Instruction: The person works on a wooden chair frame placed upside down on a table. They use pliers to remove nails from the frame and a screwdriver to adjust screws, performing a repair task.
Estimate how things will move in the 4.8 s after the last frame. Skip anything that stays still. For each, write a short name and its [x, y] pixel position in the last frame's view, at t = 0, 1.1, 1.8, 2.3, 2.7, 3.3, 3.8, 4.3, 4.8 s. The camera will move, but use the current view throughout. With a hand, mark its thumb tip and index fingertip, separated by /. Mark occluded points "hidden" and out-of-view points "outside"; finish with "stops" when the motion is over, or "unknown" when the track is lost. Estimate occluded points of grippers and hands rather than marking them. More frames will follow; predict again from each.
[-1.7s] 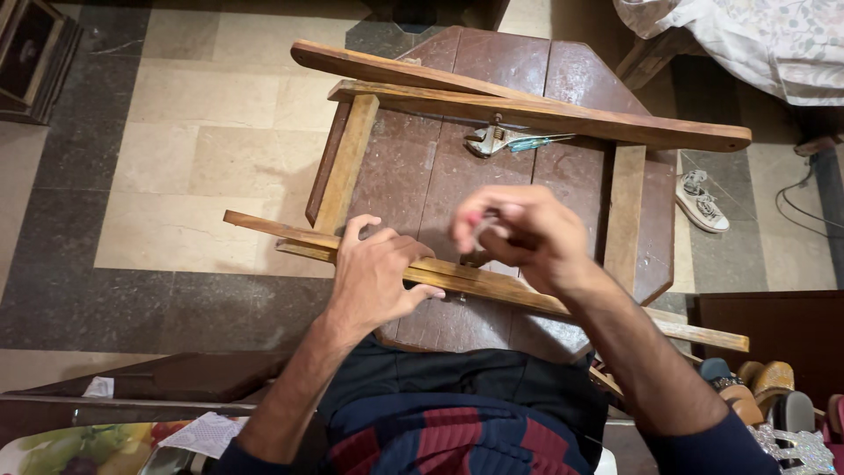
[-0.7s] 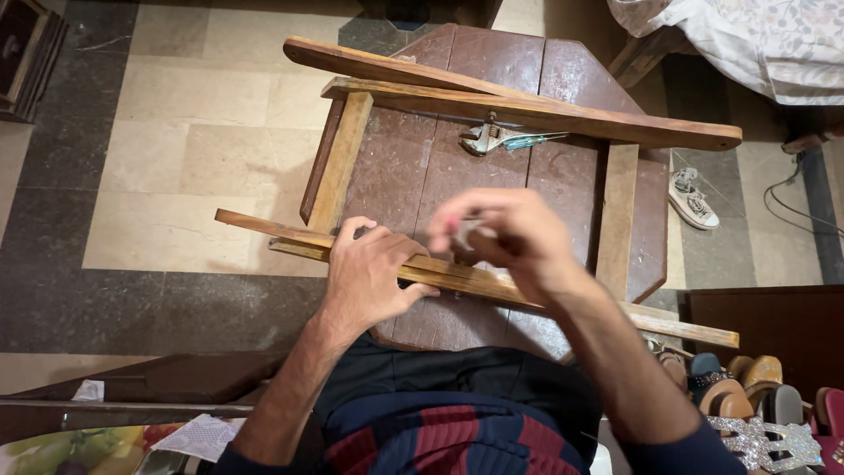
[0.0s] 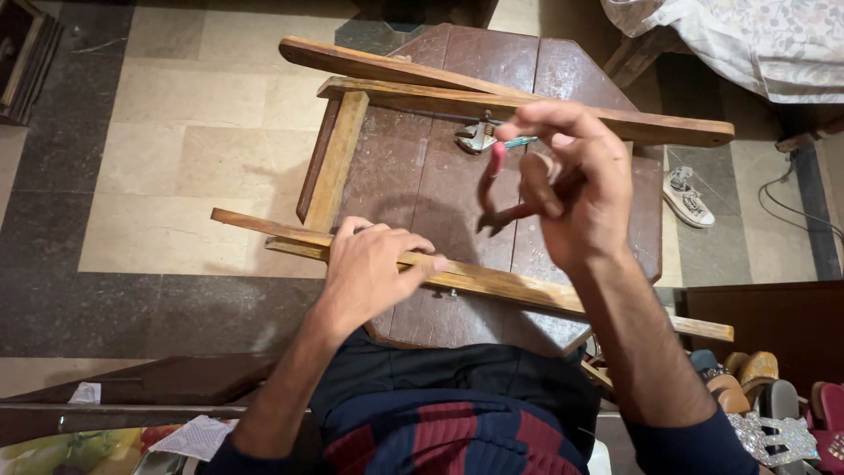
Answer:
red-handled pliers: [504, 198] [488, 207] [494, 221] [496, 220] [492, 230] [490, 241] [437, 228] [444, 228] [463, 237]
left hand: [444, 267]/[428, 252] [460, 256]/[460, 249] [439, 205]/[444, 196] [473, 231]/[475, 211] [471, 242]/[477, 225] [468, 249]/[479, 228] [419, 278]/[412, 252] [418, 277]/[397, 252] [428, 268]/[420, 242]
right hand: [564, 143]/[531, 118] [455, 216]/[485, 214] [550, 160]/[528, 188] [546, 194]/[525, 168] [533, 227]/[497, 196] [537, 241]/[495, 223] [437, 225]/[409, 213] [453, 200]/[406, 186] [496, 216]/[445, 199]

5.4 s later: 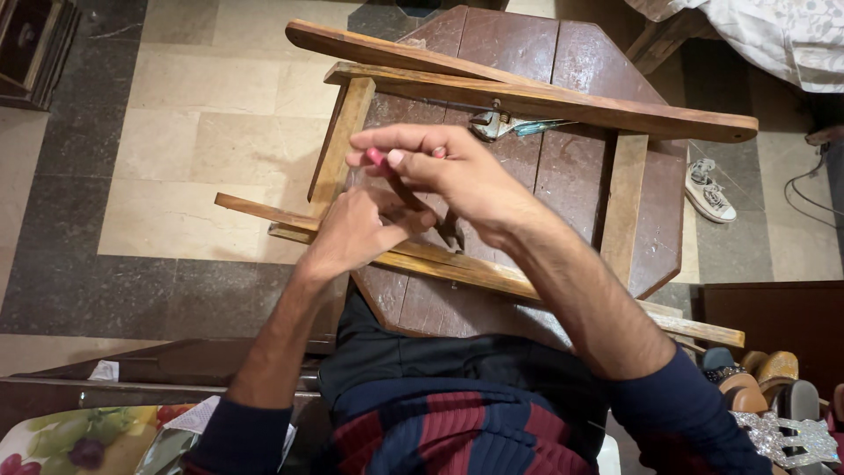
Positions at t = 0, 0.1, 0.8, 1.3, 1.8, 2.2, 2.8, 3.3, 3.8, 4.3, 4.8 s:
red-handled pliers: [422, 201] [425, 183] [517, 219] [519, 230] [399, 209] [411, 214] [517, 217] [522, 228] [516, 228] [508, 248] [443, 232]
left hand: [430, 220]/[418, 210] [432, 225]/[423, 212] [437, 240]/[444, 228] [443, 240]/[460, 234] [391, 179]/[417, 139] [393, 182]/[402, 142] [403, 188]/[417, 158] [406, 192]/[422, 168] [434, 237]/[454, 230] [438, 240]/[458, 238] [416, 179]/[427, 151]
right hand: [398, 158]/[361, 140] [418, 148]/[374, 117] [572, 212]/[555, 156] [573, 216]/[549, 205] [401, 181]/[363, 186] [405, 182]/[363, 164] [580, 200]/[567, 150] [589, 218]/[574, 176] [579, 217]/[559, 178] [581, 240]/[525, 217] [461, 251]/[436, 235]

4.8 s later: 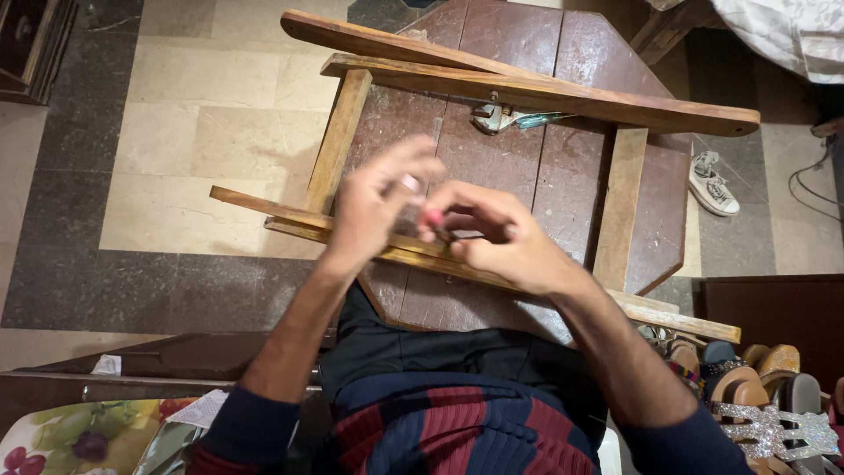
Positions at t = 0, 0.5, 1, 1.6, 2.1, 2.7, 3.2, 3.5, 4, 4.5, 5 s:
red-handled pliers: [442, 230] [362, 198] [501, 168] hidden hidden [633, 139] [615, 140] [576, 156] [570, 219] [569, 241] [548, 239]
wooden folding chair frame: [477, 174] [477, 174] [477, 174] [480, 178] [480, 179] [497, 154] [522, 125] [534, 122] [534, 120] [537, 102] [536, 79]
left hand: [415, 175]/[427, 146] [271, 140]/[314, 93] [416, 165]/[425, 156] [473, 250]/[450, 244] [477, 248]/[463, 242] [507, 176]/[494, 185] [531, 116]/[538, 119] [563, 117]/[563, 93] [557, 200]/[554, 177] [530, 205]/[545, 170] [539, 156]/[548, 137]
right hand: [460, 250]/[434, 233] [363, 195]/[332, 182] [520, 133]/[488, 84] [468, 183]/[481, 180] [484, 179]/[491, 177] [697, 96]/[690, 97] [695, 158]/[683, 162] [620, 199]/[624, 188] [574, 227]/[554, 225] [567, 252]/[539, 242] [552, 249]/[521, 247]

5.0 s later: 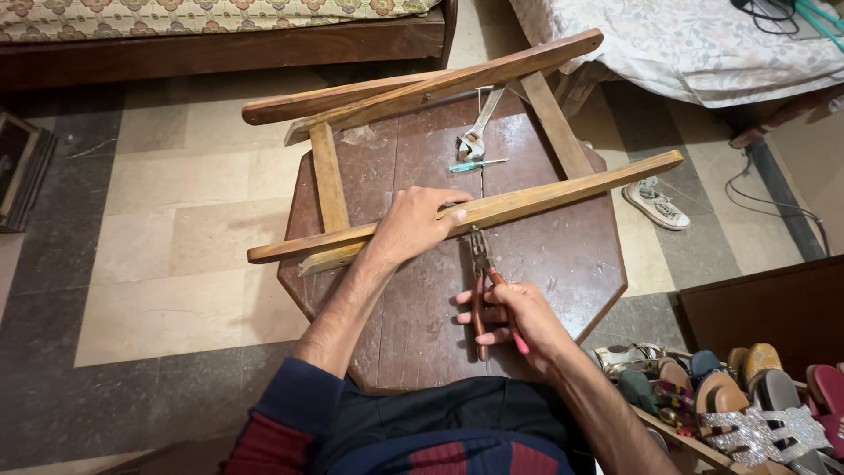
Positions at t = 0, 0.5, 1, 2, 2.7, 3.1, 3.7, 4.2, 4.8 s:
left hand: [463, 214]/[467, 198] [456, 210]/[471, 198] [456, 212]/[471, 198] [470, 202]/[470, 202] [471, 199]/[465, 205] [472, 200]/[465, 205] [476, 201]/[449, 212] [477, 196]/[456, 210] [476, 180]/[466, 200]
right hand: [494, 292]/[468, 295] [492, 286]/[474, 294] [484, 285]/[490, 280] [502, 310]/[466, 277] [496, 293]/[461, 281] [495, 300]/[461, 277] [486, 288]/[494, 289] [494, 288]/[505, 284] [501, 292]/[489, 289]

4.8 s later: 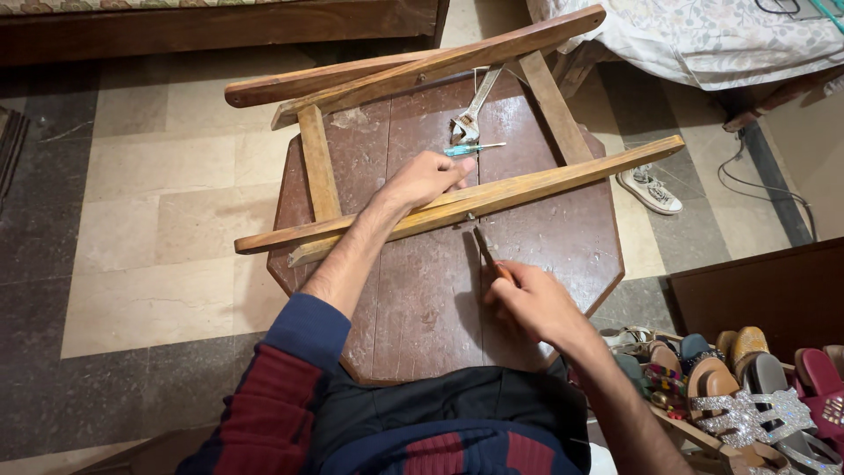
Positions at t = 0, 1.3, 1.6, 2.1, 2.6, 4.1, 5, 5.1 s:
left hand: [472, 167]/[462, 188] [449, 170]/[449, 189] [445, 170]/[447, 185] [443, 169]/[448, 181] [441, 171]/[448, 180] [444, 171]/[447, 182] [464, 191]/[461, 195] [464, 191]/[461, 197]
right hand: [497, 284]/[485, 280] [474, 176]/[465, 180] [476, 177]/[459, 177] [479, 169]/[463, 164] [478, 173]/[462, 167] [453, 194]/[453, 188] [471, 196]/[480, 189] [467, 202]/[478, 191]

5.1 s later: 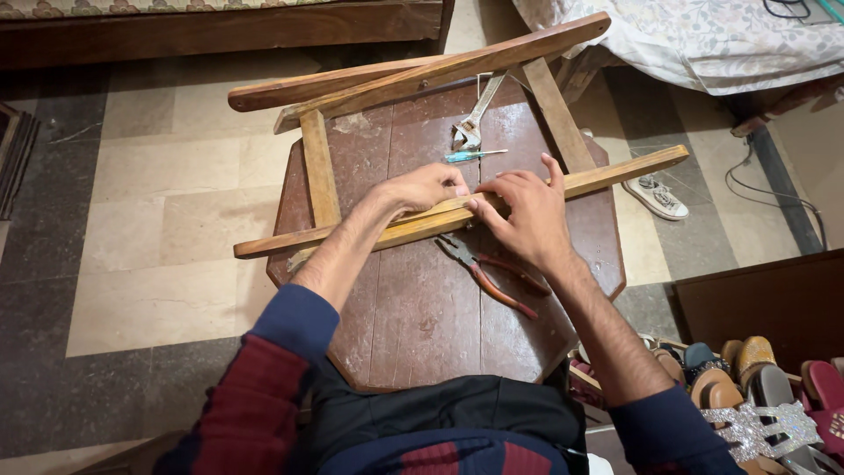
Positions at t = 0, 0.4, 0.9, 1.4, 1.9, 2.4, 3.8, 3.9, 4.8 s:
red-handled pliers: [489, 272] [489, 272] [482, 267] [509, 284] [491, 200] [460, 165] [469, 188] [466, 192] [430, 174]
wooden folding chair frame: [442, 145] [439, 143] [445, 146] [440, 173] [435, 183] stops
left hand: [468, 192]/[466, 198] [468, 191]/[465, 197] [461, 181]/[441, 197] [454, 222]/[433, 239] [473, 227]/[474, 175] [461, 190]/[456, 188] [471, 218]/[469, 205] [465, 232]/[459, 217] [396, 244]/[396, 240]
right hand: [471, 204]/[483, 193] [475, 205]/[484, 183] [482, 291]/[504, 274] [535, 301]/[546, 297] [514, 219]/[519, 213] [498, 176]/[487, 161] [485, 190]/[443, 182] [470, 199]/[435, 198] [452, 141]/[419, 163]

